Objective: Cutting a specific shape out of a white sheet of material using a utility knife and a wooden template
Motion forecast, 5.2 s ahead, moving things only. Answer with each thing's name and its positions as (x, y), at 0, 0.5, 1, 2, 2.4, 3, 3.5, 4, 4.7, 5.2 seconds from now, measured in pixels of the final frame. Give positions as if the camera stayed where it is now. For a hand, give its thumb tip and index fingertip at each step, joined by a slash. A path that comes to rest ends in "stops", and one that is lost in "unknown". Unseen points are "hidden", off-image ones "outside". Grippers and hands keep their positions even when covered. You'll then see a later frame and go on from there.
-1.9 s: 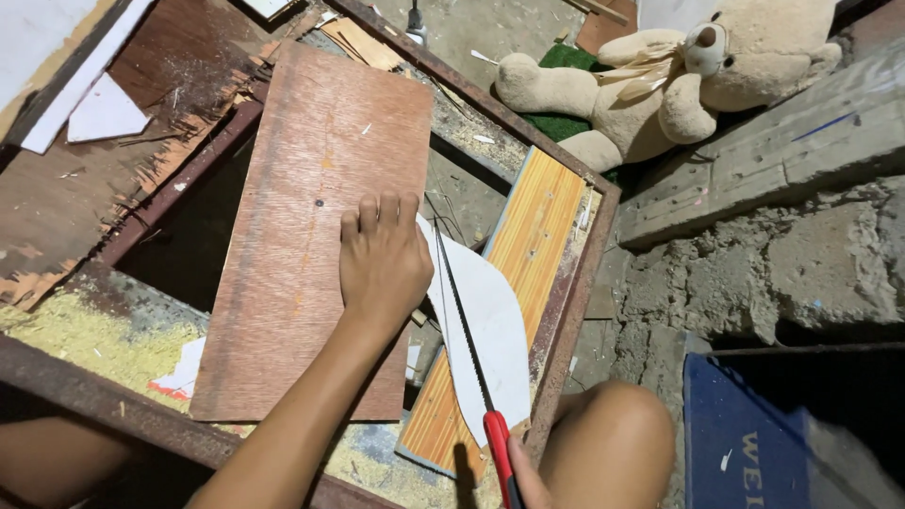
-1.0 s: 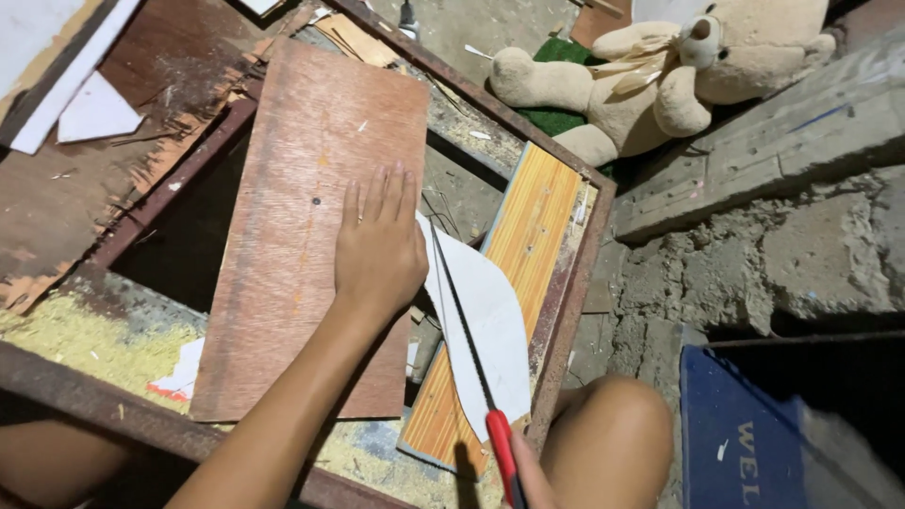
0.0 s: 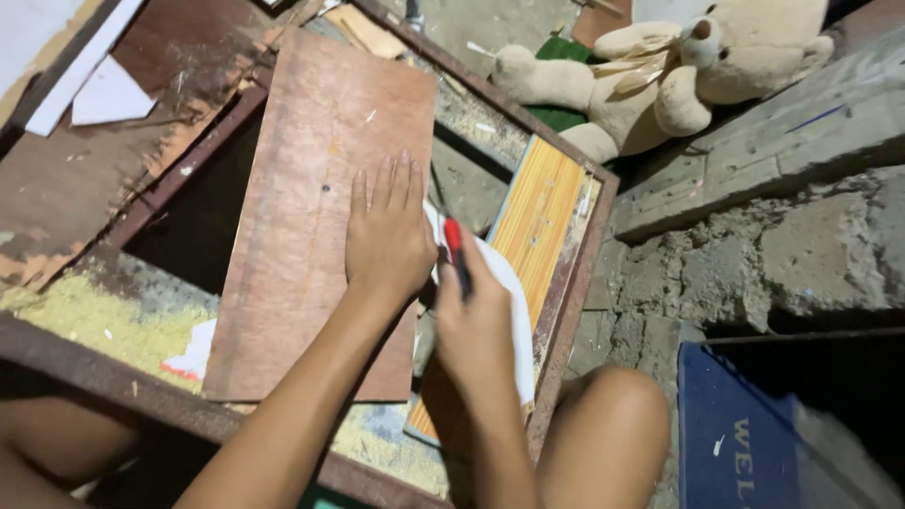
hand saw with red and black handle: (451, 230) (484, 357) (468, 323) (477, 366) (459, 303) (458, 269) (454, 265) (493, 293) (496, 366) (463, 307)
leaf-shaped white sheet: (512, 300) (492, 303) (491, 300) (489, 303) (485, 300) (496, 290) (494, 298) (473, 311) (481, 313) (487, 303)
left hand: (425, 216)/(418, 161) (428, 207)/(421, 154) (427, 213)/(420, 157) (428, 214)/(419, 160) (426, 218)/(418, 163) (426, 216)/(418, 162) (426, 217)/(420, 169) (427, 221)/(419, 190) (419, 224)/(413, 205) (424, 224)/(415, 199)
right hand: (449, 272)/(456, 225) (492, 422)/(502, 367) (473, 385)/(482, 332) (479, 427)/(486, 372) (463, 364)/(473, 312) (462, 328)/(471, 278) (461, 312)/(470, 273) (507, 369)/(518, 320) (516, 456)/(516, 392) (473, 375)/(477, 317)

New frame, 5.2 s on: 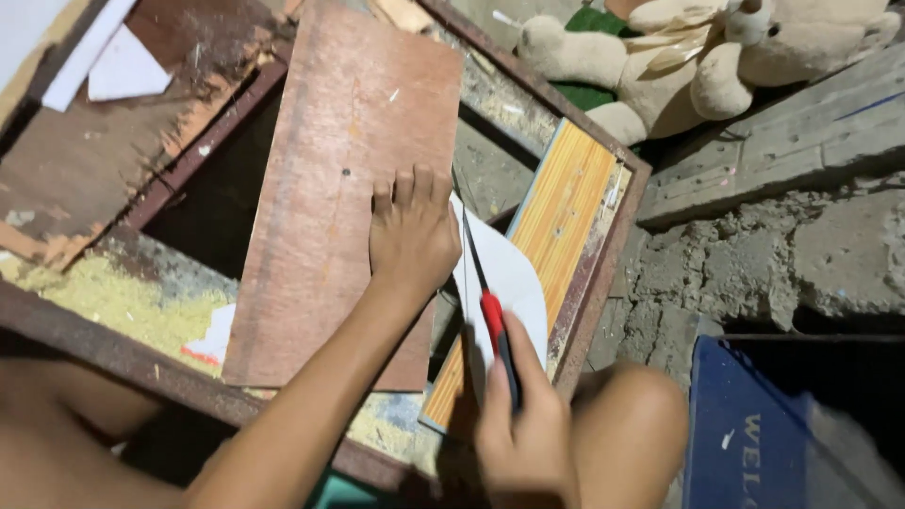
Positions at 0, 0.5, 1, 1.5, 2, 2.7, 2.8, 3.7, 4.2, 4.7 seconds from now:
hand saw with red and black handle: (489, 300) (473, 200) (523, 345) (516, 368) (503, 316) (472, 207) (485, 196) (488, 263) (490, 304) (473, 230)
leaf-shaped white sheet: (509, 293) (543, 321) (503, 300) (504, 302) (506, 292) (529, 308) (462, 229) (506, 304) (512, 297) (534, 297)
right hand: (498, 370)/(503, 310) (478, 225)/(478, 190) (540, 431)/(547, 369) (532, 452)/(537, 391) (517, 386)/(517, 329) (467, 241)/(479, 204) (491, 236)/(493, 196) unknown

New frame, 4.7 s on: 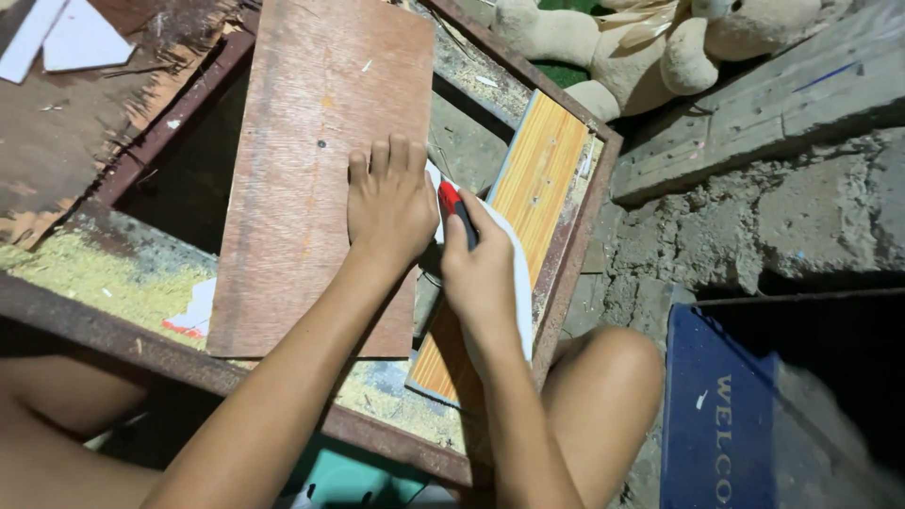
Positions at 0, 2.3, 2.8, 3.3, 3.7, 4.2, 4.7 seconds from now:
hand saw with red and black handle: (450, 195) hidden (520, 336) (446, 219) (476, 185) (528, 365) (525, 383)
leaf-shaped white sheet: (512, 262) (483, 263) (484, 260) (494, 251) (464, 254) (488, 271) (483, 272)
left hand: (426, 174)/(419, 165) (412, 169)/(413, 158) (412, 170)/(405, 149) (416, 171)/(409, 157) (418, 166)/(405, 151) (419, 175)/(403, 139) (417, 179)/(406, 122)

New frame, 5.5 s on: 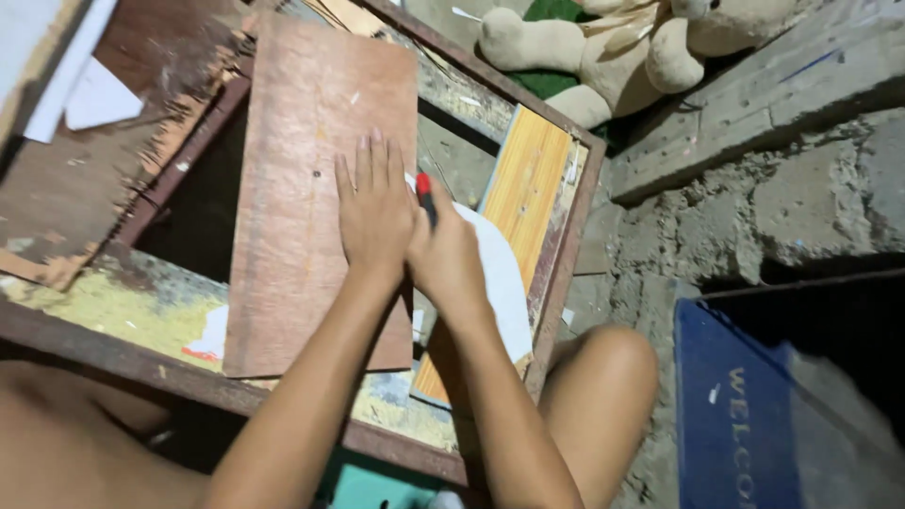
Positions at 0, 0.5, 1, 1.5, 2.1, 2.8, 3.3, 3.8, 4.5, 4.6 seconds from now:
hand saw with red and black handle: (423, 187) (506, 355) (535, 401) (500, 333) (438, 220) (447, 191) (516, 271) (542, 329) (550, 374) (544, 379)
leaf-shaped white sheet: (498, 271) (478, 275) (479, 278) (480, 277) (499, 267) (448, 281) (470, 262) (476, 268) stops
left hand: (407, 188)/(394, 143) (409, 192)/(393, 140) (409, 192)/(393, 143) (410, 194)/(394, 144) (413, 191)/(397, 138) (426, 197)/(423, 155) stops
right hand: (422, 215)/(421, 181) (525, 413)/(530, 359) (573, 487)/(564, 427) (521, 386)/(513, 334) (450, 233)/(448, 206) (464, 205)/(462, 189) (535, 331)/(545, 283) (566, 403)/(569, 352) (594, 461)/(581, 396) (585, 456)/(574, 394)

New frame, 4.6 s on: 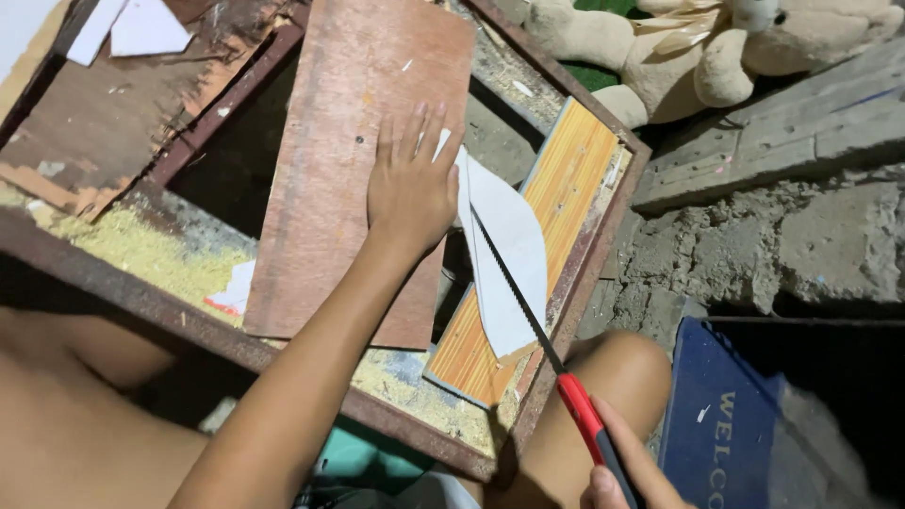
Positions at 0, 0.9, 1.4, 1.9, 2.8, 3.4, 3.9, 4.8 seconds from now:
hand saw with red and black handle: (566, 378) (493, 234) (511, 198) (587, 273) (586, 300) (552, 317) (595, 392) (583, 353)
leaf-shaped white sheet: (506, 254) (507, 232) (501, 240) (526, 273) (509, 247) (497, 257) stops
small tapered white offcut: hidden hidden (452, 154) (441, 150) (401, 113) (398, 111) (411, 121) (432, 105)
left hand: (458, 166)/(463, 122) (459, 166)/(465, 118) (452, 158)/(461, 116) (424, 151)/(432, 103) (480, 168)/(466, 156) (480, 169)/(472, 159) (476, 164)/(468, 165) (499, 163)/(474, 165)
right hand: (600, 461)/(594, 398) (504, 263)/(498, 228) (521, 239)/(527, 202) (594, 339)/(609, 293) (579, 361)/(602, 317) (554, 382)/(575, 340) (641, 470)/(626, 411) (630, 434)/(615, 368)

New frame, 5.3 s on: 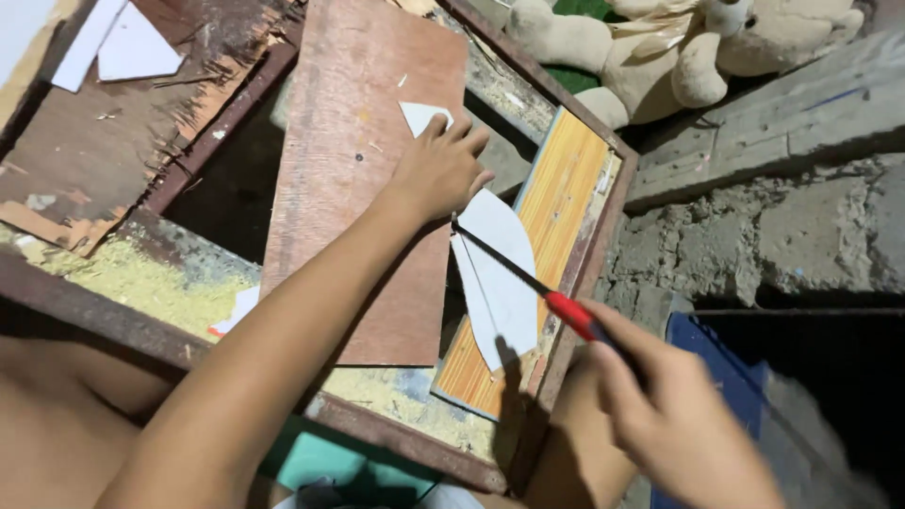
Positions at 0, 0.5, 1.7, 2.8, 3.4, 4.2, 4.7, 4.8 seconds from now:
hand saw with red and black handle: (554, 301) (489, 271) (577, 410) (516, 335) (513, 337) (513, 342) (505, 336) (505, 324)
leaf-shaped white sheet: (495, 276) (507, 256) (497, 283) (516, 267) (512, 263) (512, 261) (513, 258) (513, 251)
small tapered white offcut: (428, 122) (425, 121) (467, 164) stops
left hand: (492, 179)/(473, 179) (496, 179)/(475, 176) (577, 180)/(577, 130) (479, 270)/(464, 259) stops
right hand: (593, 347)/(573, 305) (508, 335)/(502, 272) (564, 468)/(570, 465) (519, 389)/(529, 341) (514, 396)/(528, 347) (513, 403)/(525, 350) (502, 395)/(513, 341) (502, 385)/(513, 334)

